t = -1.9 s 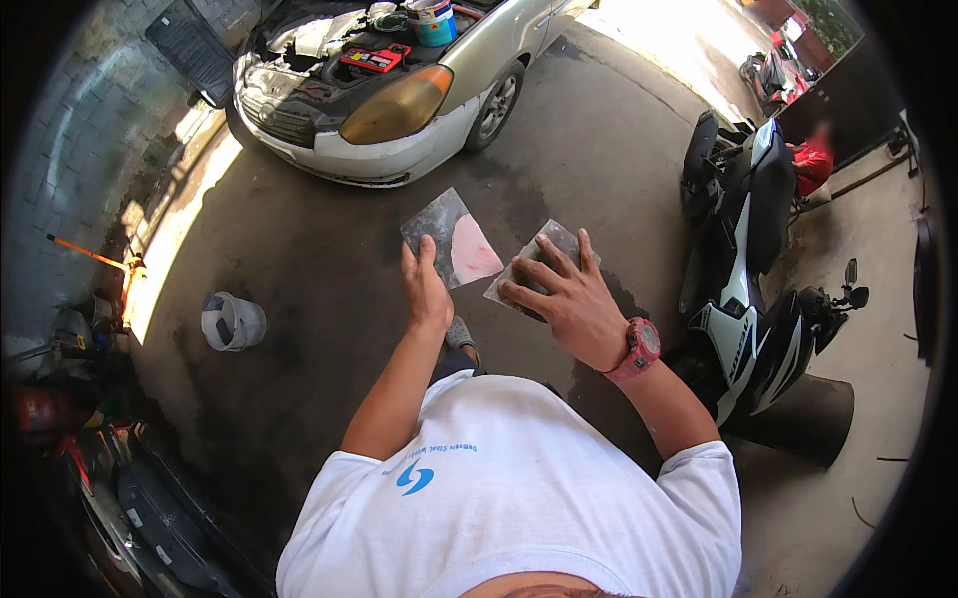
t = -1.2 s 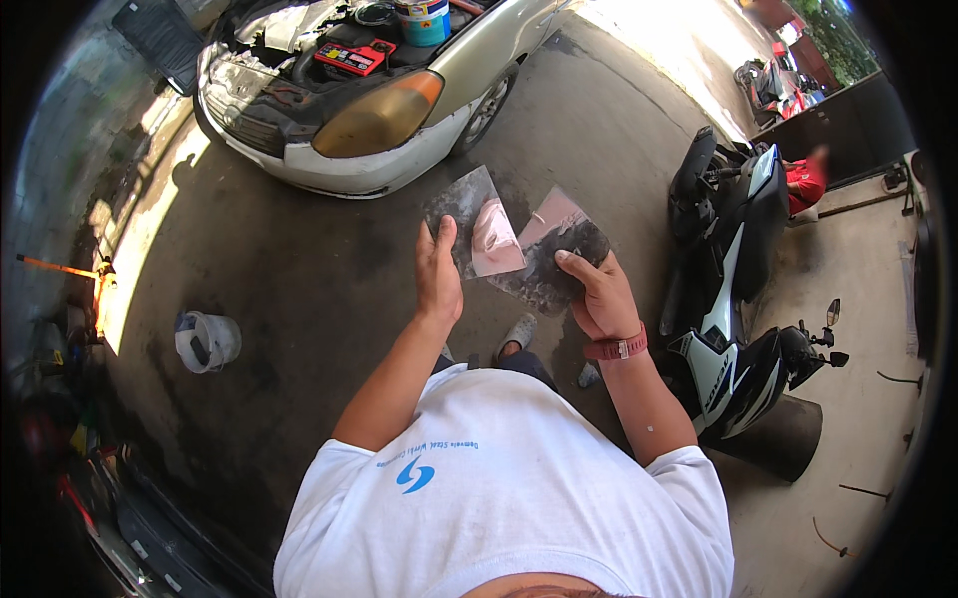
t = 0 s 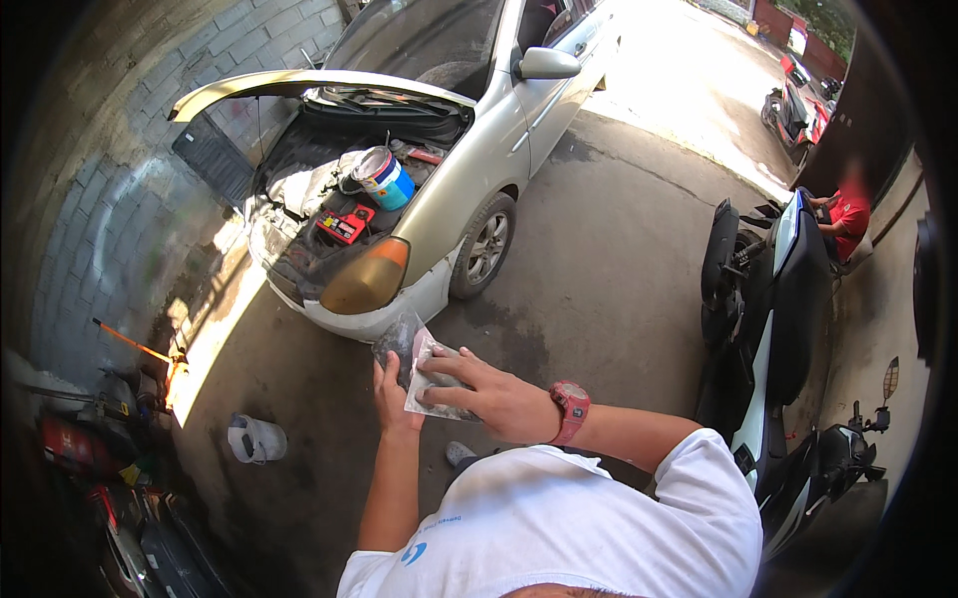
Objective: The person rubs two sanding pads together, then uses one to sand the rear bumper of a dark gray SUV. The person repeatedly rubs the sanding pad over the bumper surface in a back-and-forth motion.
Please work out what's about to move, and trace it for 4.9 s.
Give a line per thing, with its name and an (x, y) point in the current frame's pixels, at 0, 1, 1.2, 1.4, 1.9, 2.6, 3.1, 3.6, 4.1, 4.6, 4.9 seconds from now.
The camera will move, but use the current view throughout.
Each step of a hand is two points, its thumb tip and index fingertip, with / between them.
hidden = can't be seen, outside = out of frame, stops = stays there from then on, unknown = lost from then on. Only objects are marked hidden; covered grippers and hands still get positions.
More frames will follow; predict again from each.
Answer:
metal putty spreader with pink filler: (401, 348) (400, 344) (436, 347) (445, 357) (427, 359) (426, 357) (450, 358) (433, 350) (406, 354) (453, 353) (417, 342)
gray metal putty spreader: (445, 378) (455, 354) (475, 331) (473, 331) (510, 333) (499, 362) (505, 305) (499, 345) (491, 355) (486, 324) (475, 371)
left hand: (388, 352)/(391, 334) (384, 345)/(384, 330) (410, 348)/(411, 328) (417, 351)/(422, 332) (406, 354)/(412, 335) (401, 355)/(397, 341) (426, 353)/(427, 336) (410, 349)/(410, 331) (385, 353)/(383, 340) (421, 349)/(427, 332) (386, 347)/(382, 331)
right hand: (473, 403)/(432, 389) (489, 390)/(441, 383) (499, 362)/(459, 338) (495, 358)/(464, 323) (508, 335)/(495, 317) (513, 389)/(465, 389) (530, 327)/(487, 312) (517, 351)/(481, 335) (509, 388)/(461, 388) (504, 352)/(472, 316) (485, 378)/(465, 353)

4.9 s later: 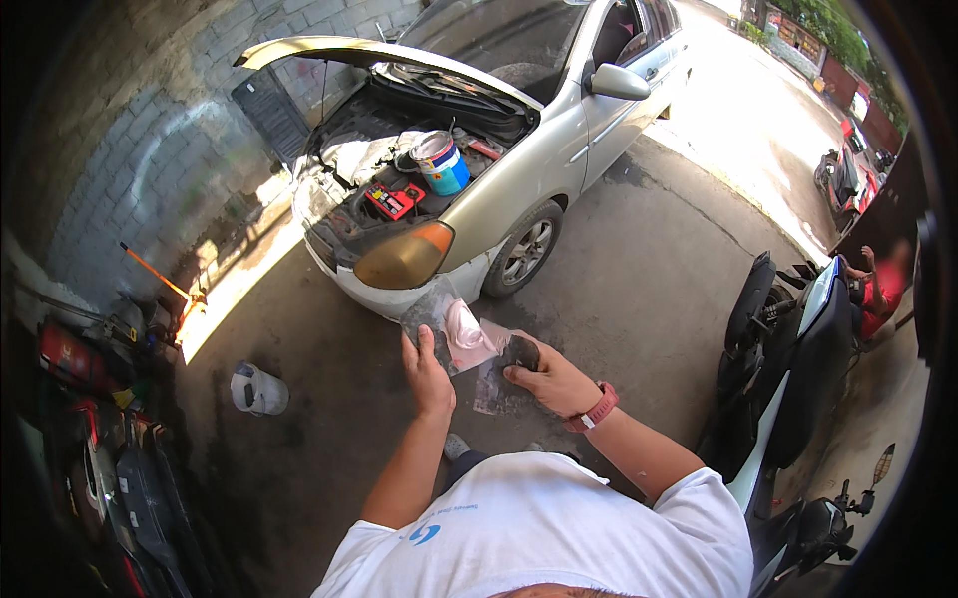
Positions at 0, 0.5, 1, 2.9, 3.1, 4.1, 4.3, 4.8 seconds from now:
metal putty spreader with pink filler: (448, 327) (470, 346) (421, 356) (195, 487) (183, 486) (161, 524) (162, 535) (158, 519)
gray metal putty spreader: (501, 366) (552, 358) (498, 366) (187, 455) (175, 466) (149, 509) (155, 513) (143, 497)
left hand: (417, 325)/(415, 309) (455, 338)/(473, 325) (396, 353)/(392, 340) (186, 493)/(189, 487) (178, 496)/(181, 493) (155, 530)/(163, 530) (158, 542)/(167, 546) (156, 525)/(159, 523)
right hand: (509, 375)/(495, 347) (552, 357)/(548, 328) (501, 399)/(459, 388) (196, 456)/(181, 463) (180, 463)/(169, 464) (153, 507)/(151, 517) (158, 510)/(159, 524) (147, 493)/(140, 501)

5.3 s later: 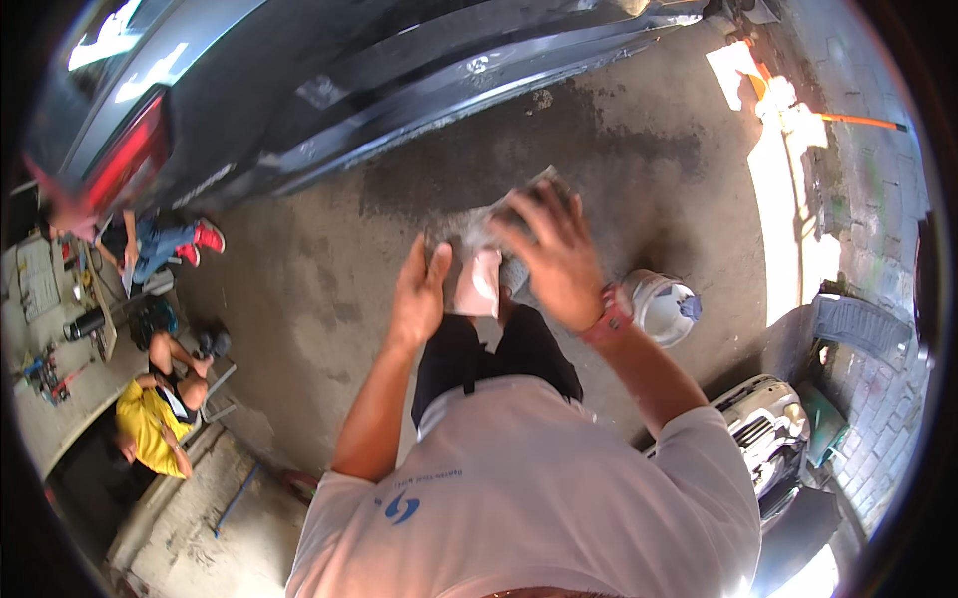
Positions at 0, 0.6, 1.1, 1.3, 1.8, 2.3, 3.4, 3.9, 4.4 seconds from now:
metal putty spreader with pink filler: (463, 265) (456, 187) (459, 199) (432, 202) (389, 222) (385, 227) (455, 208) (434, 187) (385, 200)
gray metal putty spreader: (522, 212) (478, 197) (478, 175) (440, 183) (394, 199) (390, 203) (480, 176) (467, 198) (505, 155)
left hand: (437, 241)/(415, 232) (442, 186)/(443, 178) (441, 197)/(450, 188) (417, 204)/(424, 194) (376, 224)/(384, 214) (372, 229)/(380, 219) (437, 201)/(447, 192) (423, 191)/(420, 181) (372, 206)/(373, 199)
right hand: (529, 257)/(501, 229) (486, 223)/(469, 202) (474, 186)/(478, 174) (461, 173)/(473, 155) (378, 130)/(406, 79) (517, 54)/(566, 47) (476, 181)/(477, 166) (475, 211)/(450, 209) (507, 159)/(516, 133)

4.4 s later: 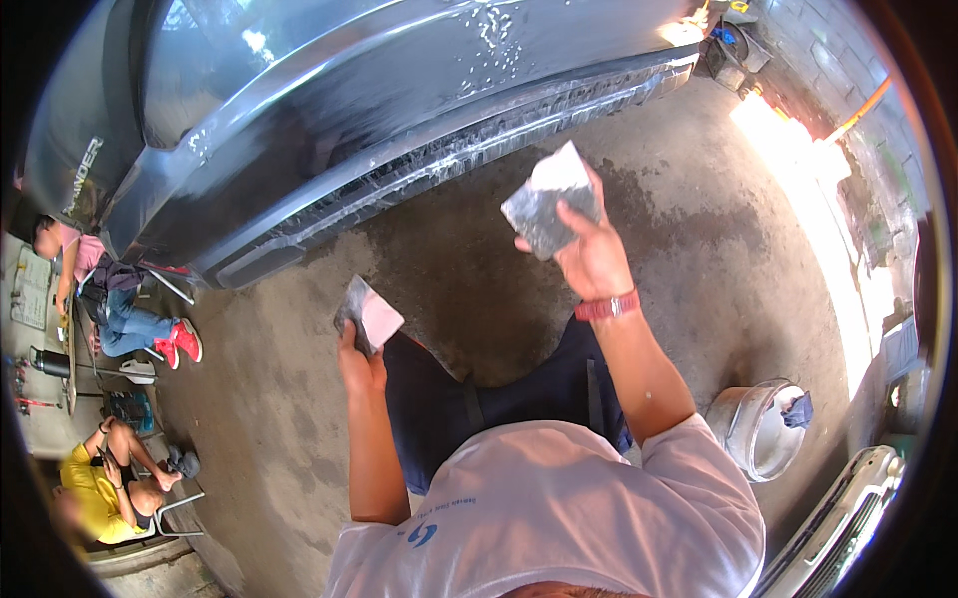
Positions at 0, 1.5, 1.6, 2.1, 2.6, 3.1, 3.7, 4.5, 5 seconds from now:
metal putty spreader with pink filler: (368, 315) (378, 333) (376, 334) (376, 335) (372, 343) (369, 345) stops
gray metal putty spreader: (551, 200) (494, 42) (489, 52) (552, 57) (530, 58) (581, 33) (568, 63) (580, 71) (536, 67)
left hand: (347, 321)/(352, 314) (355, 335)/(366, 326) (354, 337)/(364, 328) (353, 338)/(363, 329) (349, 345)/(360, 337) (346, 348)/(356, 338) stops
right hand: (555, 203)/(565, 161) (502, 80)/(452, 42) (497, 88)/(450, 54) (546, 88)/(517, 48) (536, 89)/(500, 53) (579, 64)/(554, 21) (574, 88)/(549, 58) (585, 97)/(573, 59) (527, 86)/(545, 44)

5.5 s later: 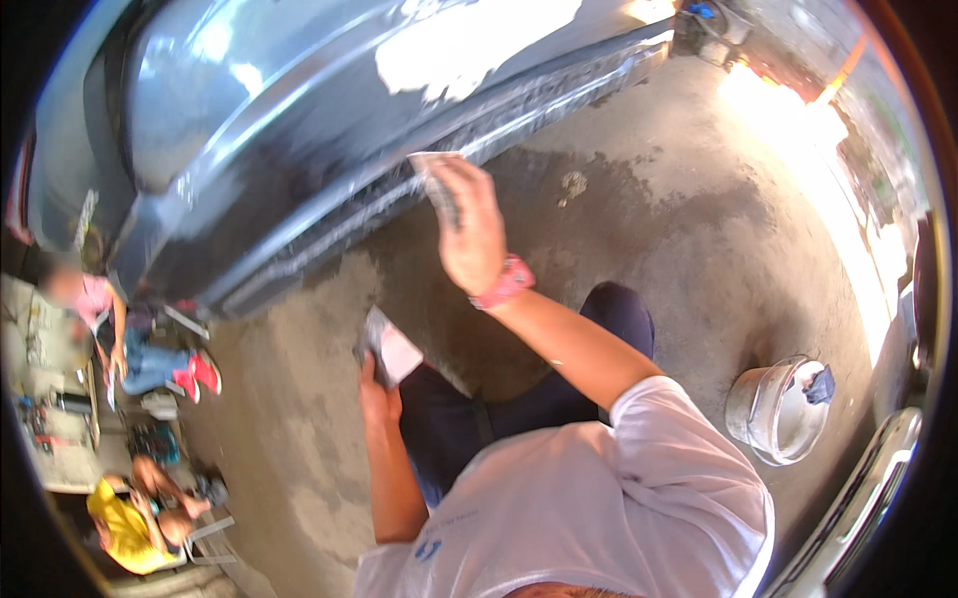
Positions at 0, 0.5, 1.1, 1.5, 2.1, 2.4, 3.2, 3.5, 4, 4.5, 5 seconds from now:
metal putty spreader with pink filler: (388, 347) (436, 320) (425, 307) (378, 318) (383, 349) (379, 353) (380, 353) (378, 356) (378, 360) (376, 360) (373, 367)
gray metal putty spreader: (437, 185) (486, 341) (507, 276) (461, 331) (461, 108) (452, 127) (432, 66) (439, 120) (447, 93) (418, 126) (495, 102)
left hand: (364, 350)/(372, 339) (415, 319)/(415, 308) (400, 304)/(407, 292) (354, 326)/(356, 315) (361, 353)/(372, 342) (358, 359)/(368, 348) (358, 359)/(368, 347) (357, 361)/(366, 350) (357, 365)/(366, 352) (356, 364)/(366, 352) (352, 373)/(362, 361)
right hand: (449, 213)/(435, 166) (506, 352)/(459, 355) (541, 294)/(490, 274) (494, 338)/(457, 315) (432, 141)/(437, 102) (422, 162)/(418, 129) (404, 100)/(394, 68) (415, 152)/(401, 124) (418, 130)/(411, 96) (397, 158)/(383, 132) (453, 131)/(455, 100)

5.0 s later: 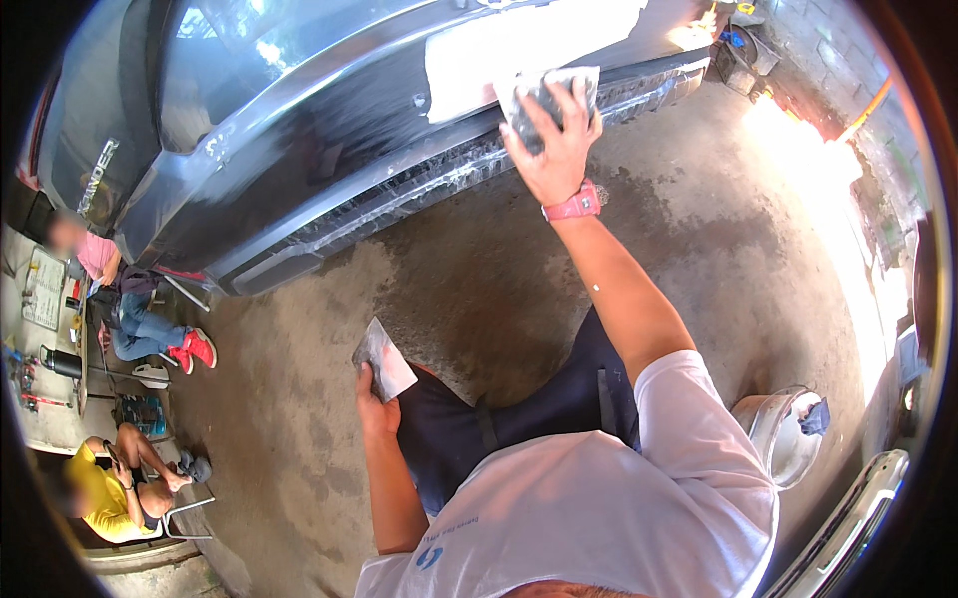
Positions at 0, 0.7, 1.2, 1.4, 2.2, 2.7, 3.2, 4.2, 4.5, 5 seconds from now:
metal putty spreader with pink filler: (383, 359) (383, 357) (382, 364) (382, 362) (449, 312) (463, 297) (387, 304) (368, 378) stops
gray metal putty spreader: (548, 105) (521, 61) (511, 111) (513, 119) (509, 335) (538, 292) (544, 259) (583, 45) (594, 45) (567, 77)
left hand: (361, 363)/(371, 351) (361, 361)/(371, 349) (359, 366)/(369, 353) (360, 365)/(369, 353) (431, 309)/(430, 299) (437, 288)/(443, 280) (357, 309)/(358, 298) (348, 379)/(360, 367) stops
right hand: (501, 127)/(508, 97) (486, 88)/(490, 49) (475, 147)/(482, 115) (483, 157)/(490, 122) (523, 356)/(486, 348) (552, 310)/(519, 287) (555, 282)/(539, 246) (587, 74)/(557, 33) (599, 73)/(563, 27) (566, 102)/(540, 67)

